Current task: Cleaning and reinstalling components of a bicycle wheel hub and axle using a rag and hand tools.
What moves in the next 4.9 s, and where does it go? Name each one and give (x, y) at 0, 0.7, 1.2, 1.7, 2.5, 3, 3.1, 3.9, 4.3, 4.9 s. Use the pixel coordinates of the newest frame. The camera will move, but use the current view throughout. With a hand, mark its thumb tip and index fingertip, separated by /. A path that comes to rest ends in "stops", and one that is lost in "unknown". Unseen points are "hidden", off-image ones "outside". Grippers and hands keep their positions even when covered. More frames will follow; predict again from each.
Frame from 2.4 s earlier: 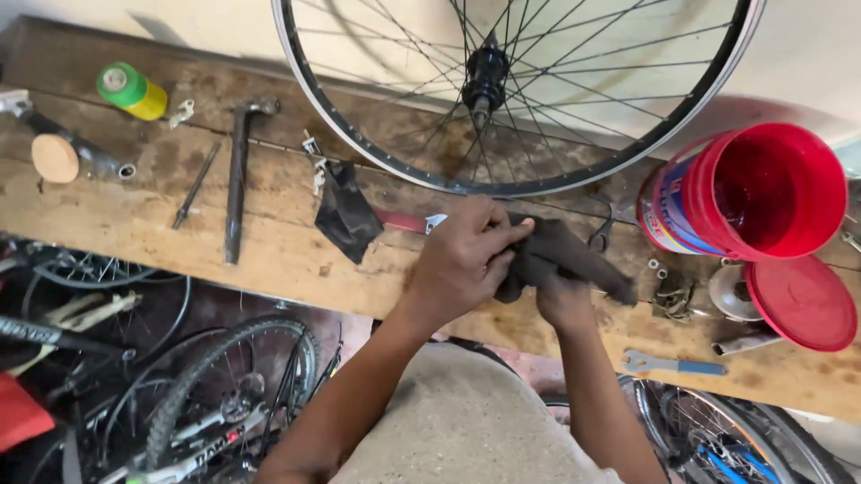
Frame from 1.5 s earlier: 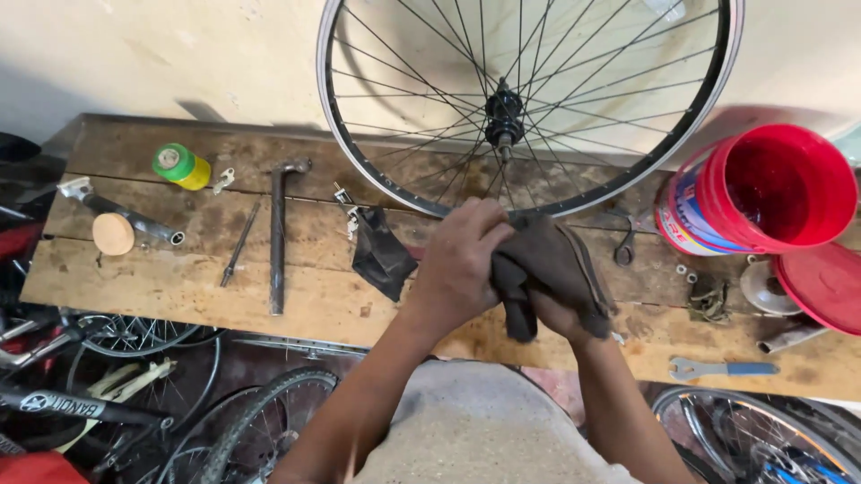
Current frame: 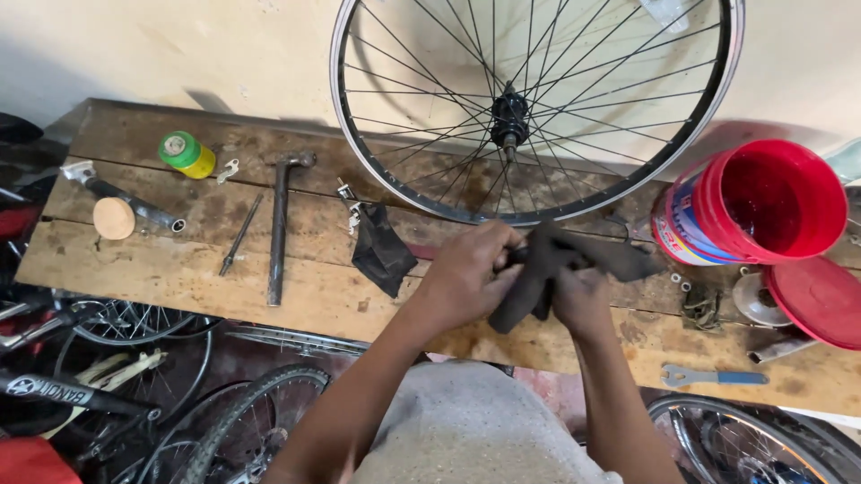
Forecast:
dark cleaning rag: (558, 262) (548, 277) (554, 272) (557, 271) (554, 277) (545, 275) (554, 269) (550, 262) (547, 256) (550, 255)
left hand: (516, 275)/(517, 253) (519, 273)/(521, 262) (534, 260)/(535, 260) (523, 273)/(522, 256) (526, 279)/(521, 262) (519, 285)/(520, 262) (532, 281)/(528, 264) (531, 269)/(529, 250) (508, 265)/(511, 242) (509, 258)/(512, 235)
right hand: (545, 246)/(538, 268) (534, 263)/(527, 279) (538, 276)/(524, 264) (548, 290)/(536, 282) (547, 291)/(555, 290) (525, 282)/(532, 284) (522, 275)/(528, 279) (518, 267)/(521, 270) (522, 268)/(522, 273) (516, 262)/(517, 276)

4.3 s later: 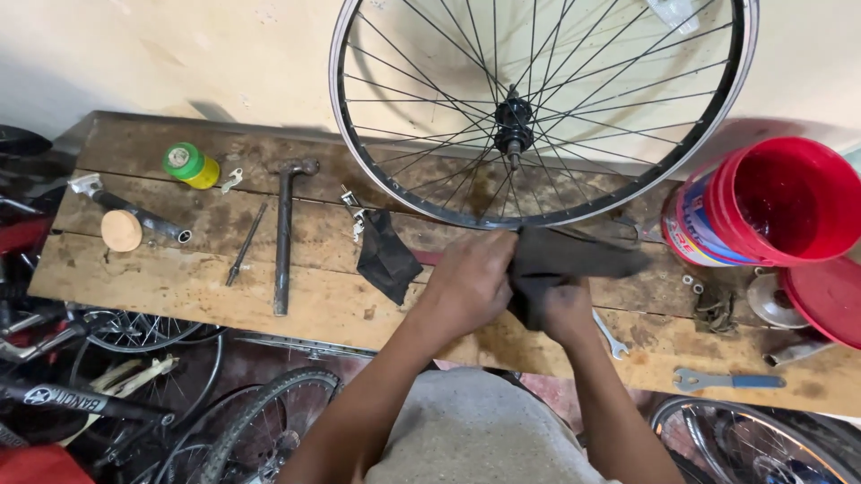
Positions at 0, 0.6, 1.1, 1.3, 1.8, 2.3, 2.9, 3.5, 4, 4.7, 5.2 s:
dark cleaning rag: (554, 262) (556, 259) (554, 256) (537, 263) (551, 273) (547, 268) (558, 252) (539, 269) (553, 266) (507, 258) (507, 258)
small black axle spacer: hidden hidden hidden hidden (532, 263) hidden hidden hidden hidden (509, 233) (512, 173)
left hand: (514, 276)/(517, 253) (515, 269)/(518, 245) (526, 273)/(527, 252) (499, 271)/(509, 253) (535, 282)/(530, 262) (529, 257)/(519, 248) (538, 253)/(525, 253) (500, 232)/(491, 218) (532, 267)/(536, 260) (504, 216)/(515, 212) (505, 188)/(470, 139)
right hand: (529, 275)/(529, 279) (522, 268)/(524, 282) (527, 278)/(533, 276) (517, 286)/(527, 278) (519, 300)/(531, 288) (529, 314)/(539, 301) (535, 307)/(544, 294) (528, 292)/(538, 278) (528, 297)/(537, 281) (512, 240)/(521, 218) (513, 181)/(526, 169)

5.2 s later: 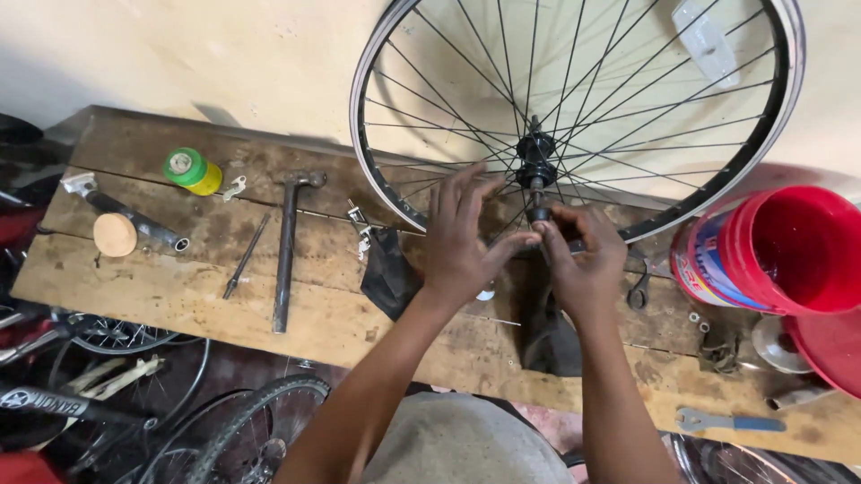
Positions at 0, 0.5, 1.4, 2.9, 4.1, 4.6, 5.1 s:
small black axle spacer: (538, 214) (538, 198) (539, 193) (541, 192) (545, 192) (548, 184) (542, 188)
left hand: (535, 235)/(502, 182) (526, 208)/(511, 164) (529, 207)/(519, 165) (534, 197)/(523, 167) (539, 204)/(520, 172) (537, 211)/(525, 175) (535, 203)/(523, 177)
right hand: (539, 223)/(553, 211) (540, 210)/(554, 190) (547, 199)/(566, 164) (548, 197)/(567, 165) (566, 181)/(568, 162) (545, 191)/(564, 168) (549, 186)/(563, 170)

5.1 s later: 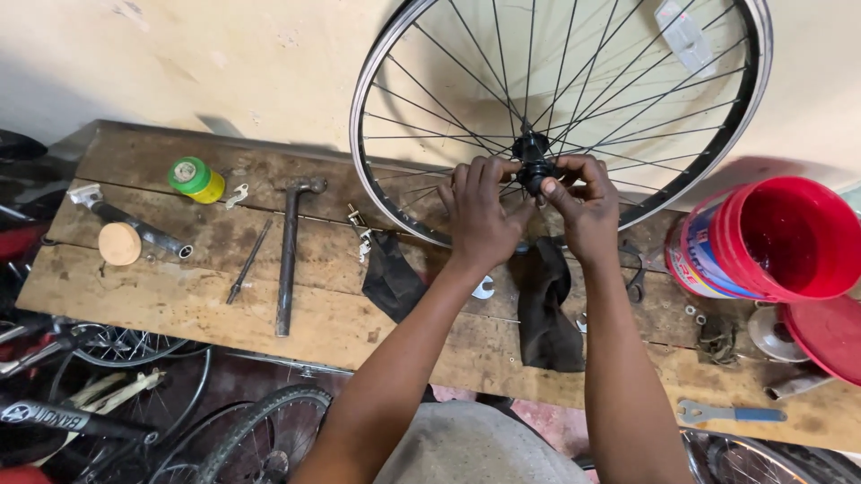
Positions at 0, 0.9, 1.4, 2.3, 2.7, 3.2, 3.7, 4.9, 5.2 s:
small black axle spacer: (535, 181) (533, 175) (555, 203) (575, 235) (573, 238) (577, 235) (581, 243) hidden hidden
spoked bicycle wheel with black hub: (531, 156) (533, 151) (545, 172) (553, 201) (551, 206) (556, 202) (563, 211) (571, 176) (571, 173)
left hand: (529, 196)/(517, 170) (536, 178)/(523, 166) (522, 203)/(536, 190) (530, 243)/(543, 244) (530, 245)/(541, 246) (538, 245)/(546, 246) (542, 247)/(551, 251) (536, 212)/(547, 214) (538, 199)/(548, 208)
right hand: (543, 179)/(555, 164) (545, 169)/(559, 165) (562, 198)/(592, 186) (595, 222)/(571, 263) (596, 229)/(579, 272) (600, 240)/(568, 276) (601, 247)/(582, 282) (537, 276)/(536, 294) (540, 327)/(541, 339)

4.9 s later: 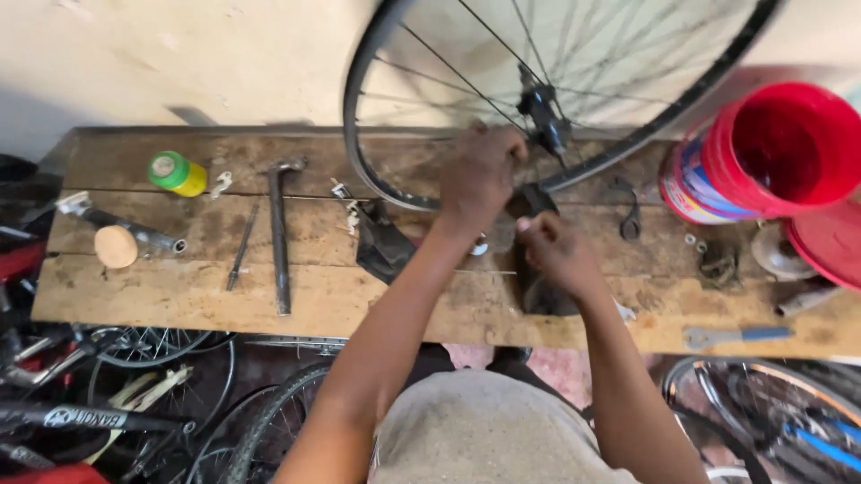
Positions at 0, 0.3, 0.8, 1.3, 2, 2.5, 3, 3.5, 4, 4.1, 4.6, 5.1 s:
spoked bicycle wheel with black hub: (541, 112) (539, 107) (526, 97) (534, 98) stops
red bucket lid: (829, 243) (829, 243) (829, 243) (829, 243) (829, 243) (829, 243) (829, 243) (829, 243) (829, 243) (829, 243) (829, 243) (847, 241)
left hand: (508, 154)/(519, 154) (507, 139)/(518, 146) (505, 171)/(511, 147) (620, 279)/(623, 267) (680, 287)/(676, 280) (687, 280)/(686, 279) (686, 265)/(687, 265) (657, 250)/(667, 253) (642, 245)/(649, 250) (649, 240)/(655, 247) (665, 246)/(670, 258) (674, 249)/(675, 261)
right hand: (520, 222)/(523, 240) (530, 272)/(533, 285) (580, 278)/(584, 290) (664, 261)/(673, 259) (737, 257)/(757, 256) (717, 251)/(734, 242) (712, 252)/(724, 246) (712, 252)/(715, 246) (693, 249)/(692, 247) (687, 255)/(684, 248) (753, 244)/(753, 245) outside/(850, 273)

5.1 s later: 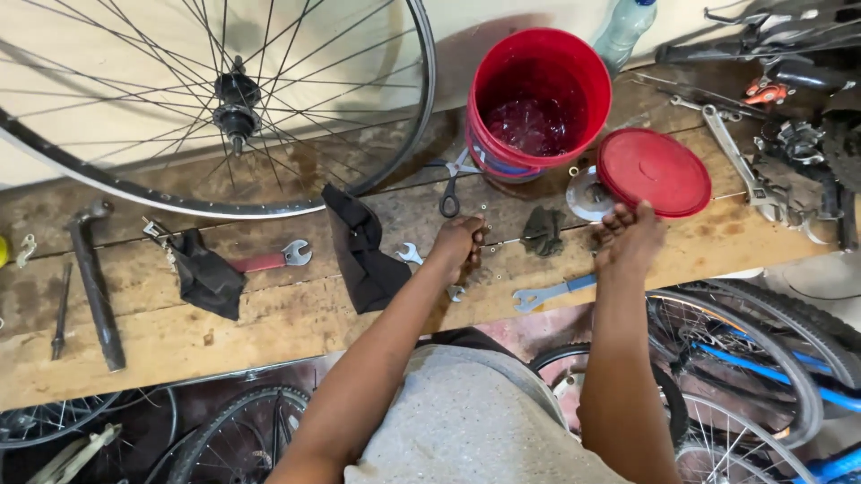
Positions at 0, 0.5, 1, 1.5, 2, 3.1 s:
red bucket lid: (654, 172) (566, 101) (532, 83) (543, 74) stops
clear plastic spoke protector disc: (591, 195) (591, 195) (591, 195) (591, 195) (597, 192) (568, 205)
left hand: (480, 218)/(486, 228) (484, 159)/(502, 174) (503, 148)/(499, 161) (497, 121)/(493, 130) (498, 186)/(494, 195) (504, 213)/(495, 216)
right hand: (645, 205)/(635, 208) (595, 172)/(590, 165) (545, 166)/(547, 143) (535, 155)/(543, 127) (598, 204)/(640, 200) (590, 207)/(594, 202)

